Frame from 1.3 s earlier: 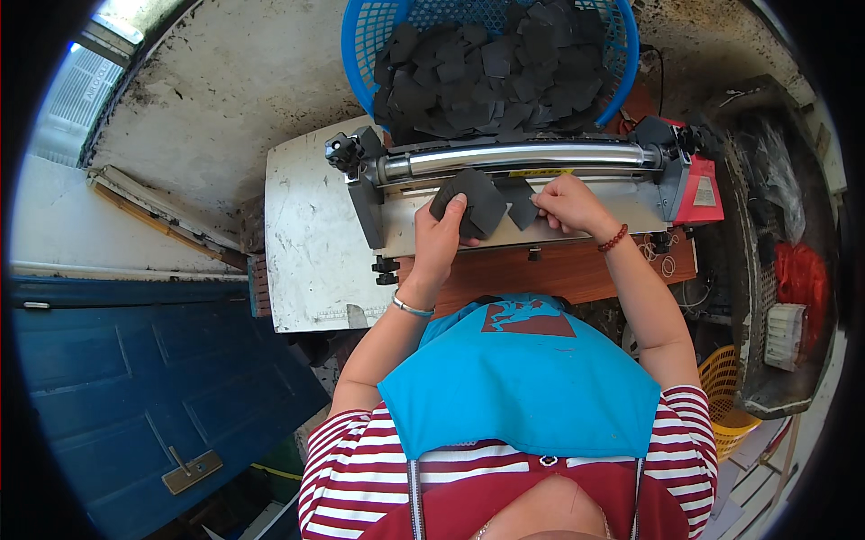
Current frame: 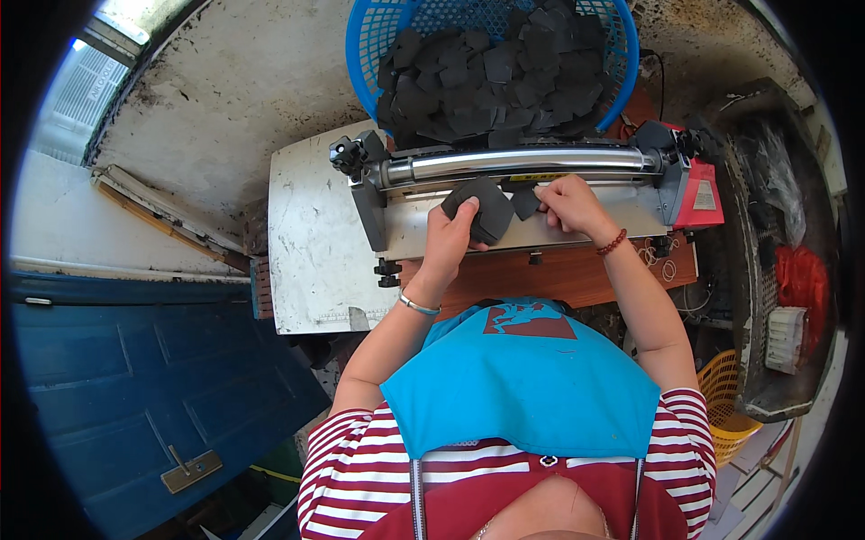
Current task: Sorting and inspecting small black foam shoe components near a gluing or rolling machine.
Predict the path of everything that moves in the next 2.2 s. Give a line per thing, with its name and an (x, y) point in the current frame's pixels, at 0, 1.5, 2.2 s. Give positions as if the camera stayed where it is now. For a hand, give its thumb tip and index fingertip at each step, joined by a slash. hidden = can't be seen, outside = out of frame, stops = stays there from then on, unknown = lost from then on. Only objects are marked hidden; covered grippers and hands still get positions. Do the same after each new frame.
right hand: (534, 195)/(544, 218) (520, 196)/(530, 221) (515, 205)/(530, 227)

